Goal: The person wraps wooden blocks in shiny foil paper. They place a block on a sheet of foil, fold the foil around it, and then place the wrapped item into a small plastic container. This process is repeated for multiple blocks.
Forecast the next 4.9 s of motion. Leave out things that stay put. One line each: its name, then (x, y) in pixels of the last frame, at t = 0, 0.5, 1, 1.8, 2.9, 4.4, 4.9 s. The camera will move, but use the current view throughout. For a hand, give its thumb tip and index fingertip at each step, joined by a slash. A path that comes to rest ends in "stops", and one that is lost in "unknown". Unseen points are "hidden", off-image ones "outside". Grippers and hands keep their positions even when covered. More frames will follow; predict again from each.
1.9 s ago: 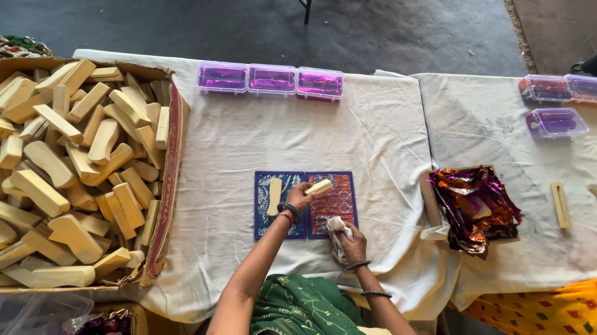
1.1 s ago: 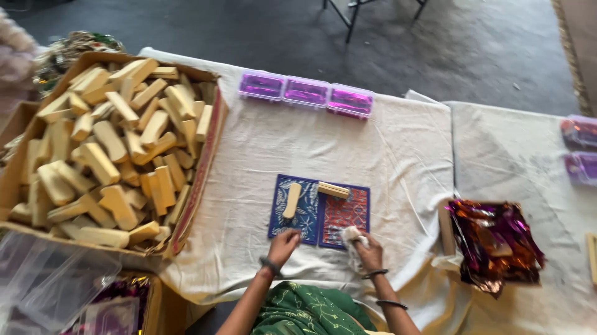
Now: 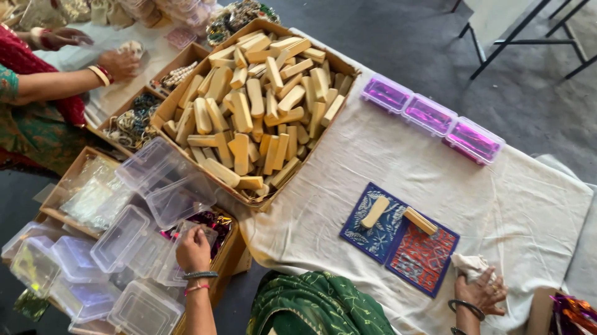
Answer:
left hand: (201, 230)/(200, 226) (228, 228)/(222, 224) (224, 223)/(224, 223) (213, 235)/(215, 237) (213, 237)/(218, 231) (324, 219)/(326, 221) (304, 214)/(311, 214)
right hand: (460, 273)/(492, 265) (442, 266)/(459, 263) (423, 267)/(432, 261) (422, 269)/(432, 263) (422, 269)/(432, 263) (360, 249)/(370, 229) (362, 235)/(358, 230)

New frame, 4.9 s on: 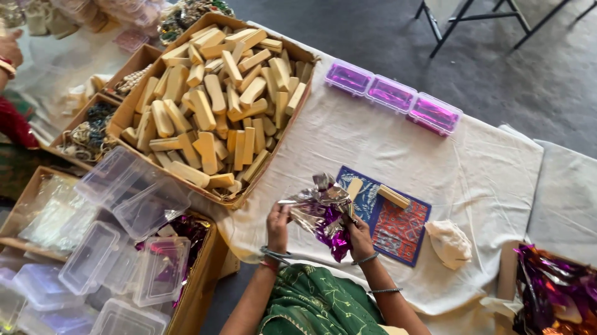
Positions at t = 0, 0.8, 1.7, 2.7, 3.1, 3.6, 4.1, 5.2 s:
purple and silver foil sheet: (312, 214) (171, 291) (172, 229) (320, 209) (336, 221) (323, 223) (331, 227) (333, 234)
purple and silver foil sheet: (333, 231) (238, 232) hidden (181, 228) stops
left hand: (285, 205)/(292, 204) (159, 296)/(168, 299) (199, 261)/(200, 266) (338, 247)/(340, 245) (349, 244)/(349, 241) (333, 212)/(337, 214) (331, 214)/(339, 214) (323, 226)/(318, 216)
right hand: (345, 218)/(341, 213) (261, 240)/(248, 221) (224, 243)/(226, 241) (340, 225)/(345, 207) (360, 226)/(356, 222) (330, 236)/(331, 228) (359, 218)/(338, 223) (356, 217)/(357, 213)

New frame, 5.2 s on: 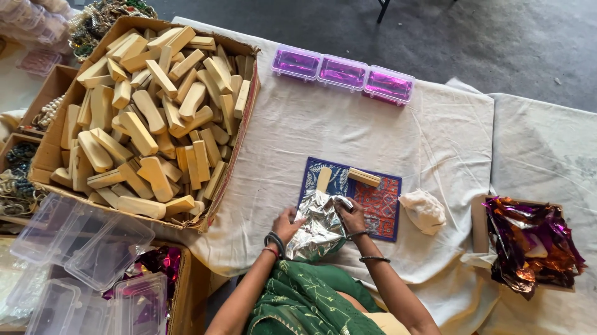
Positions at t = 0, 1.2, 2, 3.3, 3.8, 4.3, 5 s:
rounded pale wooden block: (324, 180) (328, 175) (379, 183) (379, 183) (379, 183) (377, 175) (319, 192)
purple and silver foil sheet: (317, 226) (307, 225) (317, 204) (317, 202) (322, 201) (319, 201) (313, 206)
left hand: (306, 221)/(298, 212) (326, 243)/(327, 220) (341, 227)/(343, 204) (329, 218)/(331, 190) (331, 209)/(325, 187) (335, 212)/(334, 188) (331, 211)/(331, 192)
right hand: (335, 204)/(336, 199) (325, 184)/(337, 164) (343, 189)/(354, 170) (350, 187)/(354, 178) (353, 185)/(356, 177) (368, 186)/(373, 177) (329, 200)/(330, 186)

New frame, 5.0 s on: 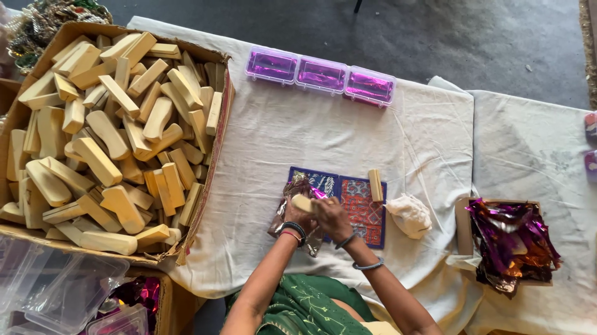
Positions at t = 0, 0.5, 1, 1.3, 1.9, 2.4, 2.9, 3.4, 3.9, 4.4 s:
rounded pale wooden block: (305, 204) (297, 201) (311, 187) (310, 187) (308, 188) (312, 190) (314, 194) (328, 196) (326, 196) hidden
purple and silver foil sheet: (298, 214) (299, 211) (302, 207) (304, 208) (304, 210) (311, 212) (310, 219) (326, 224) (323, 212) (319, 216)
left hand: (317, 219)/(316, 199) (316, 217)/(314, 200) (319, 221)/(315, 196) (315, 227)/(308, 202) (315, 230)/(309, 205) (306, 207)/(305, 192) (304, 200)/(302, 183) (317, 201)/(316, 186) (308, 203)/(316, 190) (310, 204)/(307, 182)
right hand: (315, 212)/(316, 198) (304, 208)/(302, 194) (320, 195)/(321, 183) (319, 196)/(318, 184) (317, 197)/(315, 184) (329, 207)/(345, 187) (335, 197)/(336, 195) (354, 195)/(357, 190) (337, 193)/(337, 191) (341, 205)/(337, 199)

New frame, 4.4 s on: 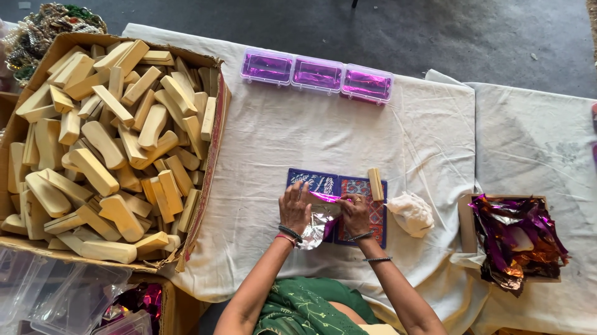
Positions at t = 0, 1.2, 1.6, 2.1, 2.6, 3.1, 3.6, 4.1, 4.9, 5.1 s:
left hand: (310, 206)/(306, 183) (308, 202)/(312, 198) (314, 208)/(316, 188) (319, 197)/(319, 193) (313, 194)/(317, 192) (312, 203)/(316, 201) (309, 211)/(314, 204) (310, 219)/(315, 202) (312, 225)/(313, 203) (311, 225)/(314, 204)
right hand: (342, 206)/(337, 200) (338, 211)/(343, 198) (330, 209)/(333, 192) (327, 212)/(325, 201) (327, 212)/(329, 201) (339, 212)/(342, 197) (336, 214)/(338, 210) (331, 205)/(337, 198) (333, 209)/(338, 194) (331, 209)/(335, 198)

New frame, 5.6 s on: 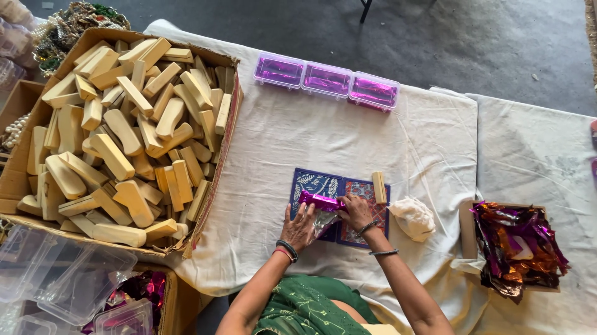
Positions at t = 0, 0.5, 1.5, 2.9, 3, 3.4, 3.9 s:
left hand: (313, 227)/(316, 207) (305, 192)/(309, 180) (322, 214)/(323, 204) (334, 222)/(325, 203) (334, 217)/(322, 202) (333, 216)/(323, 208) (329, 212)/(326, 208)

